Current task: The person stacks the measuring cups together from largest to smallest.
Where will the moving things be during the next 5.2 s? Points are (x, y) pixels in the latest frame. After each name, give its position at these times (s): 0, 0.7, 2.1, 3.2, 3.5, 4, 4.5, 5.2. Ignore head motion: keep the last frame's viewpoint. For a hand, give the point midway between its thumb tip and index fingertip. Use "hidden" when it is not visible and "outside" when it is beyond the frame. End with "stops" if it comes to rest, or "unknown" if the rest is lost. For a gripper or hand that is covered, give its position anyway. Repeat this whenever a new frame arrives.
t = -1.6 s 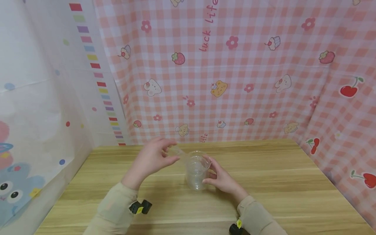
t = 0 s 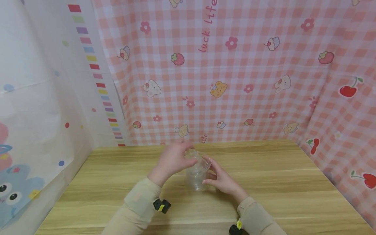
small clear plastic measuring cup: (193, 159) (196, 162) (200, 165) hidden hidden hidden hidden hidden
left hand: (195, 153) (197, 157) (200, 162) (199, 164) stops

